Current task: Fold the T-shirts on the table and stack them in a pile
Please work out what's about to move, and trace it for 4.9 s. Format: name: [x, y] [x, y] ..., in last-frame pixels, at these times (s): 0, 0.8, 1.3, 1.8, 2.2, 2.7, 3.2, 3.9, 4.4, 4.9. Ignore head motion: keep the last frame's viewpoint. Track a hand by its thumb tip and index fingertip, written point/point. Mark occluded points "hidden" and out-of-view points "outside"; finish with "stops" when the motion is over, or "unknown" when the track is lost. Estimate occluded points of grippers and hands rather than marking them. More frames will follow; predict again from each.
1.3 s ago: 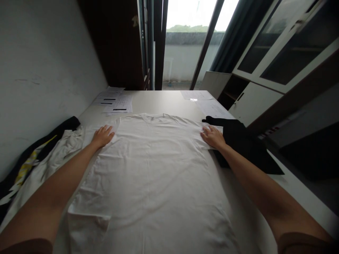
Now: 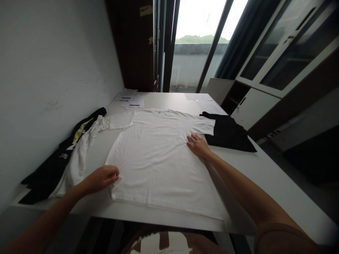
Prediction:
white T-shirt: [158, 155] [155, 154] [156, 154] [156, 154] [156, 154] [156, 154] [156, 154] [156, 154] [156, 149] [156, 148]
left hand: [118, 178]/[117, 178] [99, 180]/[94, 187] [140, 156]/[142, 151] [144, 137]/[144, 131] [138, 133]/[137, 127] [134, 125]/[132, 124] [133, 124]/[130, 121] [117, 123]/[113, 121] [116, 119]/[115, 118] [117, 120]/[113, 120]
right hand: [188, 144]/[188, 138] [189, 143]/[189, 138] [176, 180]/[170, 167] [200, 208]/[189, 192] [180, 153]/[177, 150] [186, 132]/[188, 128] [186, 133]/[188, 128] [189, 126]/[191, 123] stops

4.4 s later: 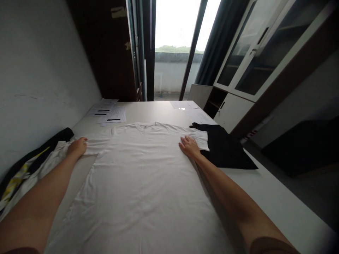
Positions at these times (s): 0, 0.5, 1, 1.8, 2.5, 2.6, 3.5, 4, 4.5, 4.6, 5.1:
left hand: [86, 143]/[86, 141] [89, 143]/[82, 143] [100, 139]/[95, 136] [110, 139]/[107, 135] [107, 138]/[102, 135] [107, 138]/[101, 136] [135, 132]/[133, 127] [127, 146]/[126, 140] [95, 203]/[98, 184] [87, 213]/[91, 192] outside/[139, 249]
right hand: [180, 143]/[181, 138] [180, 143]/[181, 138] [180, 143]/[181, 138] [178, 138]/[180, 132] [190, 137]/[189, 134] [191, 137]/[191, 133] [166, 129]/[167, 126] [172, 149]/[170, 142] [189, 184]/[183, 171] [191, 195]/[185, 178] outside/[179, 252]

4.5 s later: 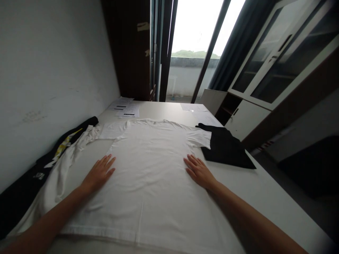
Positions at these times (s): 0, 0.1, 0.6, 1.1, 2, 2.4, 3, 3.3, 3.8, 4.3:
left hand: [114, 169]/[116, 158] [108, 174]/[111, 162] [133, 218]/[144, 198] outside/[150, 225] [130, 168]/[132, 158] [145, 183]/[149, 170] [210, 242]/[220, 224] [216, 246]/[227, 232] [206, 230]/[215, 226] [189, 212]/[197, 217]
right hand: [187, 168]/[184, 159] [188, 176]/[185, 163] [184, 231]/[172, 205] outside/[164, 233] [186, 173]/[184, 163] [202, 153]/[203, 150] [204, 138]/[206, 138] [202, 137]/[208, 133] [206, 136]/[206, 133] [201, 132]/[200, 131]

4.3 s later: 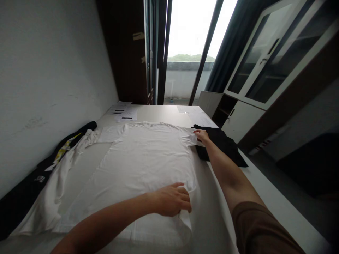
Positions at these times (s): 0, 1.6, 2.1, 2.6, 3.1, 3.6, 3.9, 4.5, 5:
white T-shirt: [143, 171] [140, 171] [135, 171] stops
left hand: [181, 209]/[188, 214] [168, 207]/[178, 211] [146, 202]/[154, 207] [137, 213]/[143, 218] [123, 226]/[140, 219] [161, 192]/[165, 185] [169, 198]/[176, 185] [164, 186]/[166, 172] [161, 189]/[164, 174]
right hand: [196, 134]/[194, 133] [193, 131]/[192, 127] [174, 123]/[176, 117] unknown

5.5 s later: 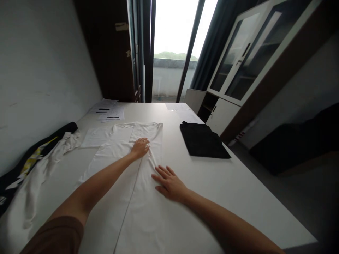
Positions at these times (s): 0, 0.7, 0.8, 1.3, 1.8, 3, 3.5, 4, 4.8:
white T-shirt: [126, 176] [126, 168] [127, 169] [130, 173] [127, 176] stops
left hand: [149, 147]/[150, 143] [140, 130]/[135, 124] [139, 129]/[135, 123] [135, 129]/[137, 129] [137, 130]/[137, 128] [145, 151]/[150, 145] [136, 186]/[150, 178] [125, 208]/[143, 212] [132, 189]/[139, 181]
right hand: [157, 188]/[153, 175] [160, 159]/[157, 156] [157, 151]/[155, 147] [152, 131]/[155, 125] [152, 131]/[157, 126] [151, 130]/[152, 126] [146, 150]/[142, 145] [143, 175]/[137, 164] [141, 174]/[135, 163]

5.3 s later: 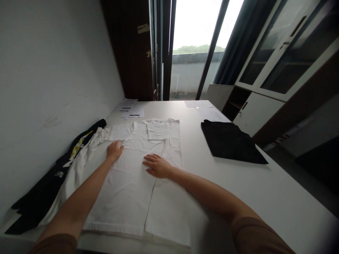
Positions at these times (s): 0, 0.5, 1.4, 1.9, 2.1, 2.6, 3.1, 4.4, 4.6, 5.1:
white T-shirt: [144, 172] [144, 172] [142, 174] [144, 173] [146, 174] [148, 175] [152, 175] [153, 173] [152, 173] [161, 173]
left hand: [123, 146]/[120, 141] [127, 132]/[123, 129] [122, 131]/[119, 127] [118, 132]/[114, 128] [116, 133]/[113, 129] [110, 135]/[108, 133] [104, 133]/[109, 130] [120, 174]/[121, 173] [109, 180]/[111, 181] [146, 187]/[141, 191]
right hand: [147, 172]/[142, 164] [149, 170]/[145, 164] [158, 220]/[145, 201] [159, 189]/[152, 178] [154, 164]/[151, 163] [135, 135]/[134, 136] [120, 137]/[123, 128] [150, 129]/[152, 127] [147, 129]/[148, 129] [164, 114]/[163, 116]

